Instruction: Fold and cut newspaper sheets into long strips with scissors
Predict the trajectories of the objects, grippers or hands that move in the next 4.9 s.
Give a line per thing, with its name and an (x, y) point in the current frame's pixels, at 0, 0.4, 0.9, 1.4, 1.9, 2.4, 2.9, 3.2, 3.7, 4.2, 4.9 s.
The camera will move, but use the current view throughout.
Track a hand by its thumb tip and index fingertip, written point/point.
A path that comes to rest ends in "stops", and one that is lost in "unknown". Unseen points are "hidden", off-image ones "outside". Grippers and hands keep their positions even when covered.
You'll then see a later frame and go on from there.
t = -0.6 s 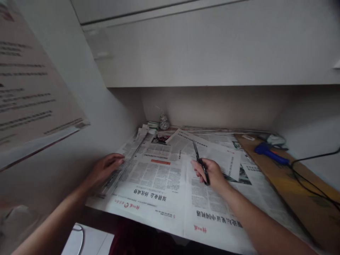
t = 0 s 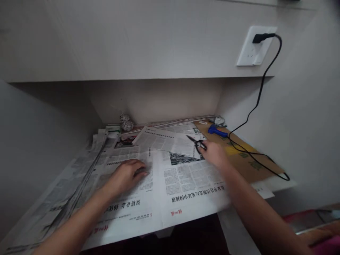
black-handled scissors: (198, 144) (227, 148) stops
wide newspaper piece: (166, 140) (166, 140) (160, 142) (166, 143) (163, 142) (146, 160) (146, 171) (144, 177) (147, 175) (148, 172) (153, 172)
left hand: (145, 172)/(147, 168) (139, 162)/(138, 163) (139, 162)/(139, 162) (138, 161)/(138, 160) (137, 161)/(138, 159) (137, 162)/(139, 152) (136, 179)/(149, 173) (137, 196)/(150, 186) (120, 194)/(117, 196) (119, 189)/(112, 192) (122, 187)/(114, 190)
right hand: (199, 147)/(201, 146) (207, 151)/(209, 144) (193, 155)/(188, 152) (196, 146)/(200, 143) (189, 147)/(191, 146) (179, 159)/(180, 160) (178, 187)/(173, 175) (179, 189)/(167, 187) (185, 180)/(186, 183) (183, 175)/(188, 179) (187, 177)/(194, 180)

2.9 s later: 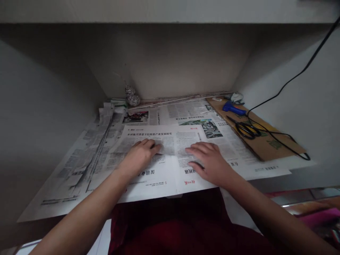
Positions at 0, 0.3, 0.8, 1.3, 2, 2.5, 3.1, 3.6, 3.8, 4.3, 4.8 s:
left hand: (149, 152)/(161, 147) (151, 166)/(163, 159) (135, 164)/(132, 166) (133, 160)/(127, 162) (136, 158)/(129, 161) (136, 158)/(128, 159) (136, 157)/(127, 159) (136, 156)/(126, 158) (136, 156)/(125, 158) (134, 156)/(123, 151) (125, 156)/(118, 149)
right hand: (192, 161)/(187, 150) (192, 163)/(180, 161) (199, 155)/(199, 158) (197, 151)/(201, 155) (200, 153)/(207, 156) (200, 152)/(208, 155) (205, 150)/(210, 154) (204, 150)/(210, 154) stops

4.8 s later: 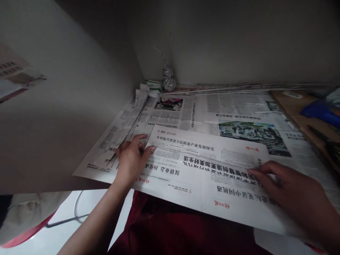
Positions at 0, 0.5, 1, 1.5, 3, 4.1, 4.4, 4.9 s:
left hand: (152, 146)/(146, 137) (147, 146)/(146, 138) (150, 150)/(146, 141) (184, 168)/(187, 140) (168, 168)/(174, 166) (169, 153)/(161, 152) stops
right hand: (250, 171)/(259, 178) (251, 171)/(258, 178) (249, 170)/(258, 178) (248, 170)/(258, 176) (235, 183)/(227, 183) (234, 171)/(242, 179) (232, 169)/(245, 179) (231, 167)/(242, 176)

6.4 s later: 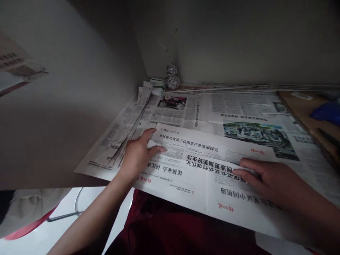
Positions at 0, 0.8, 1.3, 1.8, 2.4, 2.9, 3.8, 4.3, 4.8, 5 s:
left hand: (163, 146)/(155, 130) (161, 145)/(154, 132) (158, 145)/(154, 135) (156, 144)/(155, 137) (156, 144)/(155, 137) (157, 144)/(154, 136) (172, 175)/(168, 151) (180, 197)/(175, 155) (194, 207)/(195, 163) (195, 208)/(196, 164)

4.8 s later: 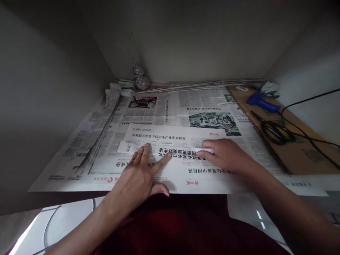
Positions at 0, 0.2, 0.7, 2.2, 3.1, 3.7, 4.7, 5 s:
left hand: (168, 191)/(167, 153) (170, 191)/(168, 154) (185, 203)/(176, 155) (186, 201)/(189, 154) (187, 200)/(187, 154) (189, 198)/(187, 153) (143, 189)/(132, 152) (132, 183)/(118, 152)
right hand: (198, 151)/(208, 155) (198, 151)/(209, 155) (198, 152)/(209, 154) (242, 146)/(236, 137) (210, 183)/(216, 159) (187, 188)/(190, 162) (186, 185)/(187, 158) (187, 185)/(187, 158)

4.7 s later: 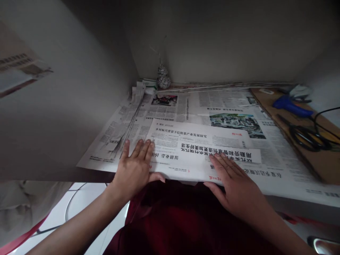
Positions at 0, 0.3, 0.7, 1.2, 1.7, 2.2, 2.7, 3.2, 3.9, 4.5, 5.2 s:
wide newspaper piece: (197, 143) (197, 143) (199, 141) (197, 141) (197, 141) (208, 147) (232, 153) (212, 154) (199, 150) stops
left hand: (168, 178)/(156, 144) (158, 171)/(144, 143) (198, 195)/(191, 153) (176, 170)/(175, 147) (165, 151)/(172, 145) (173, 160)/(179, 152) (211, 202)/(216, 168) (169, 177)/(191, 169) (153, 158)/(164, 142) (174, 162)/(183, 145) (183, 157)/(191, 150)
right hand: (208, 180)/(210, 154) (208, 180)/(210, 154) (206, 178)/(208, 156) (234, 175)/(231, 157) (234, 143)/(233, 126) (226, 142)/(231, 140) (251, 157)/(257, 164) (216, 189)/(224, 195) (218, 172)/(216, 152) (216, 173)/(216, 143) (233, 164)/(221, 154)

